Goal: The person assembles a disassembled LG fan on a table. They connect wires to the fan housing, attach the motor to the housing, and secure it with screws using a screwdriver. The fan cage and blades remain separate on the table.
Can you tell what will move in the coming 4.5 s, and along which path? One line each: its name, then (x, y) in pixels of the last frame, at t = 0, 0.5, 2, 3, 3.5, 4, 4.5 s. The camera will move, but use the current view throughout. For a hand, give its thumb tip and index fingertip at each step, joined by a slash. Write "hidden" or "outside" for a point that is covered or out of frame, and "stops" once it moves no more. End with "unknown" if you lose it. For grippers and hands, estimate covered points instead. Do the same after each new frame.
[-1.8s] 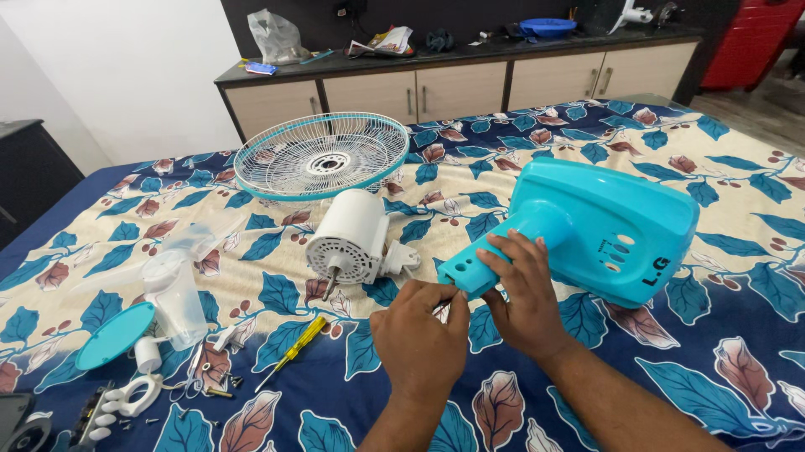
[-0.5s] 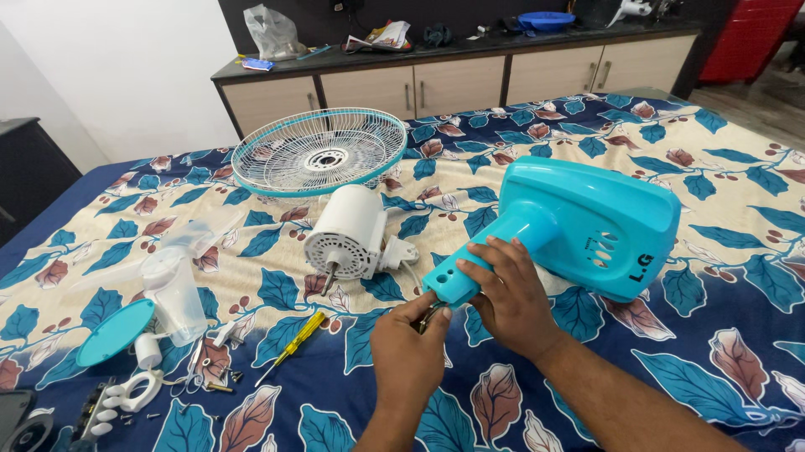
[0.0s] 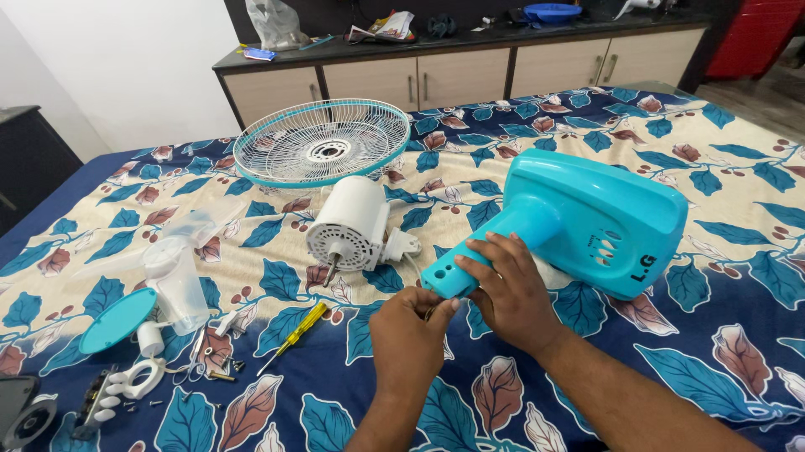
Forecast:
white motor cable: (421, 286) (439, 321) (435, 331) (429, 325) (433, 326) (417, 312) (401, 314)
left hand: (456, 301)/(438, 305) (442, 332)/(427, 318) (451, 350)/(413, 290) (418, 336)/(412, 328) (419, 332)/(413, 313) (410, 318)/(406, 314) (427, 333)/(398, 300)
right hand: (466, 294)/(459, 259) (469, 293)/(460, 259) (463, 303)/(453, 268) (458, 307)/(451, 271) (463, 304)/(452, 271) (472, 298)/(460, 264) (459, 307)/(441, 283)

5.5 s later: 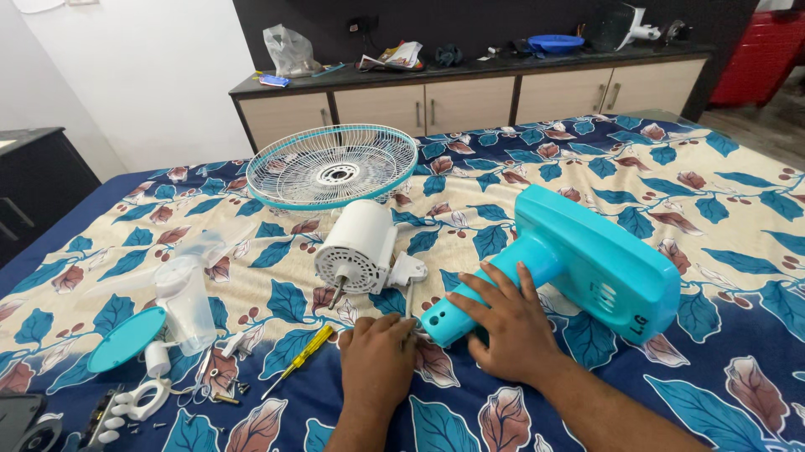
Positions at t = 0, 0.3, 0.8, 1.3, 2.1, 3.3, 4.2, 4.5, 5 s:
teal LG fan stand housing: (563, 264) (564, 263) (570, 256) (574, 259) (563, 268) (564, 268) (545, 274) stops
white motor cable: (410, 308) (411, 307) (418, 291) (418, 291) hidden (418, 280) (429, 277) stops
left hand: (414, 337)/(413, 323) (413, 334)/(416, 320) (428, 356)/(426, 319) (443, 357)/(442, 315) (443, 349)/(420, 295) (440, 352)/(423, 307) (438, 355)/(429, 332) (441, 369)/(436, 349) (294, 367)/(281, 338)
right hand: (471, 340)/(449, 295) (467, 339)/(450, 297) (467, 321)/(456, 277) (480, 317)/(478, 295) (591, 303)/(577, 289) (598, 249)/(588, 244) (672, 234)/(676, 228) (568, 265)/(577, 259) (388, 375)/(393, 351)

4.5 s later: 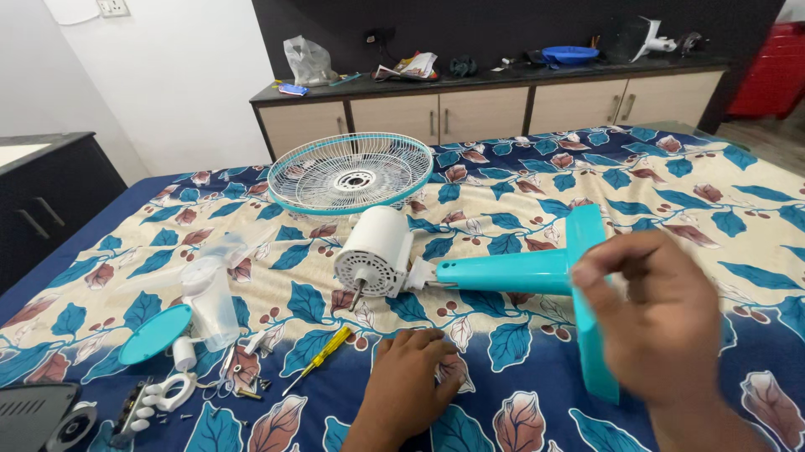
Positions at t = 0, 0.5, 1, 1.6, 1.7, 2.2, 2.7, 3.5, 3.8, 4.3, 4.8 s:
teal LG fan stand housing: (550, 272) (550, 272) (550, 272) (550, 272) (550, 272) (550, 272) (550, 272) (573, 273) (576, 268) (592, 266) (589, 260)
white fan motor: (374, 254) (374, 254) (374, 254) (374, 254) (374, 254) (374, 254) (374, 254) (385, 241) (383, 246) (375, 262) (380, 270)
yellow screwdriver: (321, 357) (327, 349) (263, 339) (113, 409) (112, 410) (222, 344) (296, 308) stops
left hand: (457, 374)/(452, 355) (313, 367)/(301, 339) (245, 364)/(240, 355) (116, 437)/(100, 443) (115, 437)/(96, 445) (202, 364)/(190, 358) (280, 322)/(273, 311) (409, 285)/(361, 229) (382, 288)/(355, 236) (392, 304)/(335, 268) (400, 313)/(342, 277)
right hand: (586, 275)/(596, 269) (405, 378)/(410, 354) (410, 365)/(421, 352) (411, 366)/(420, 352) (411, 365)/(420, 353) (411, 366)/(420, 352) (413, 361)/(425, 351) (520, 265)/(501, 272) (523, 260)/(505, 266) (534, 253)/(509, 258) (532, 254)/(507, 263)

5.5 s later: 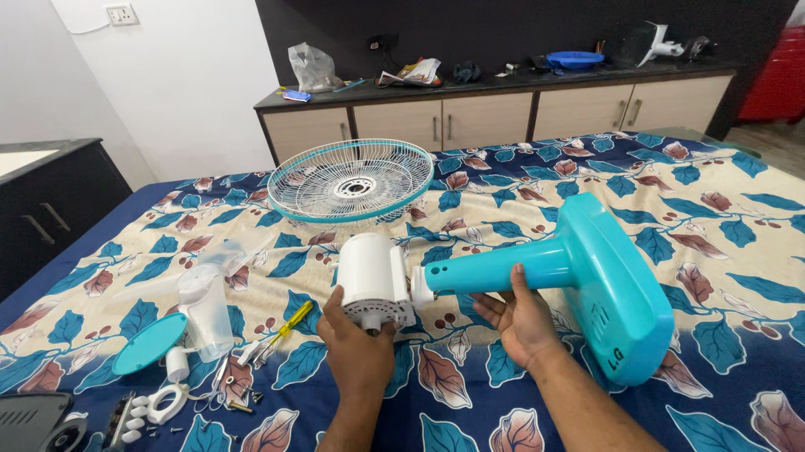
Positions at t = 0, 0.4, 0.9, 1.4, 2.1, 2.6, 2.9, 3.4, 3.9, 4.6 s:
teal LG fan stand housing: (575, 270) (585, 264) (590, 259) (582, 267) stops
small white plastic knob: (249, 352) (249, 352) (249, 352) (249, 352) (249, 352) (249, 352) (249, 352) (249, 352) (249, 352) (265, 381)
left hand: (395, 325)/(336, 289) (393, 324)/(333, 296) (397, 327)/(339, 296) (393, 320)/(337, 283) (308, 328)/(283, 303) (286, 350)/(280, 343) (232, 335)/(226, 334) (166, 402)/(150, 399) (196, 404)/(184, 414) (196, 406)/(183, 417)
right hand: (520, 267)/(494, 268) (523, 268)/(497, 265) (533, 264)/(507, 264) (511, 272)/(497, 279) (426, 355)/(442, 351) (427, 355)/(441, 348) (424, 363)/(435, 354) outside (256, 402)/(237, 364) (256, 397)/(252, 374)

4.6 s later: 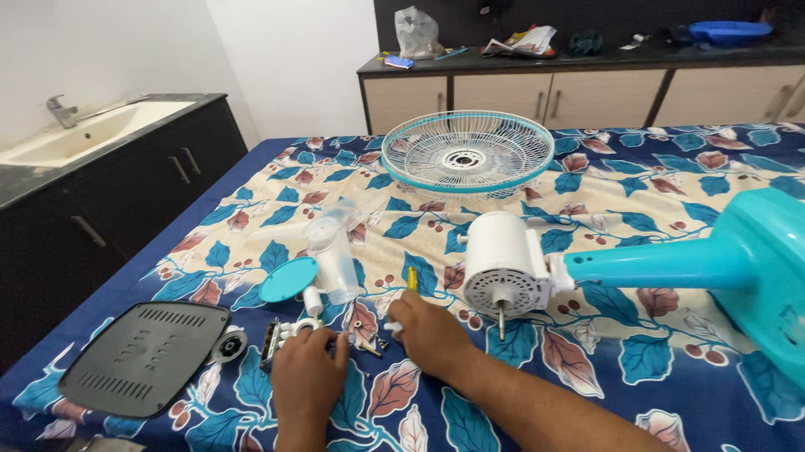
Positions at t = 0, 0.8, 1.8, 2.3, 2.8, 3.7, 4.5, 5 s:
teal LG fan stand housing: (729, 266) (729, 266) (735, 284) (731, 250) (736, 255) (733, 268) stops
small white plastic knob: (394, 326) (640, 275) (649, 265) (601, 228) (578, 224) (569, 234) (554, 239) (556, 241)
left hand: (346, 336)/(333, 343) (512, 312)/(507, 319) (553, 268)/(561, 266) (556, 264)/(573, 252) (547, 261)/(567, 247) (550, 264)/(565, 256) (553, 266)/(567, 262) (552, 266)/(569, 261)
right hand: (394, 338)/(391, 317) (631, 273)/(644, 268) (629, 258)/(647, 244) (588, 230)/(597, 206) (572, 223)/(580, 208) (565, 238)/(565, 220) (562, 245)/(563, 240) (567, 242)/(563, 232)

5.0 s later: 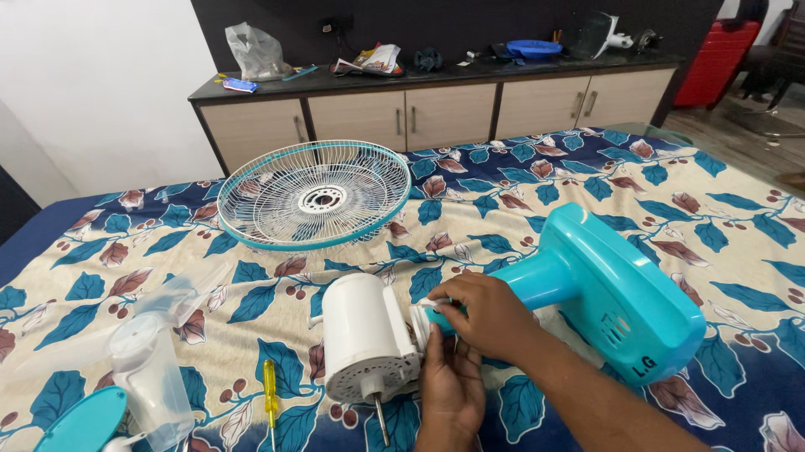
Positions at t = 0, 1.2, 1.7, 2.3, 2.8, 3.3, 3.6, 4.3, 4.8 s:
teal LG fan stand housing: (589, 289) (573, 276) stops
small white plastic knob: (429, 303) (449, 450) outside outside hidden hidden hidden hidden hidden
brass bolt: hidden outside outside outside (267, 447) (267, 443) (266, 451) (457, 382) (490, 347)
small metal nut: hidden outside outside outside outside outside outside outside (465, 380)
left hand: (431, 328)/(448, 315) (446, 442)/(464, 423) outside outside outside outside outside outside (472, 386)/(470, 376)
right hand: (438, 310)/(432, 296) (450, 440)/(454, 430) outside outside outside outside outside (464, 405)/(462, 388) (495, 355)/(493, 344)

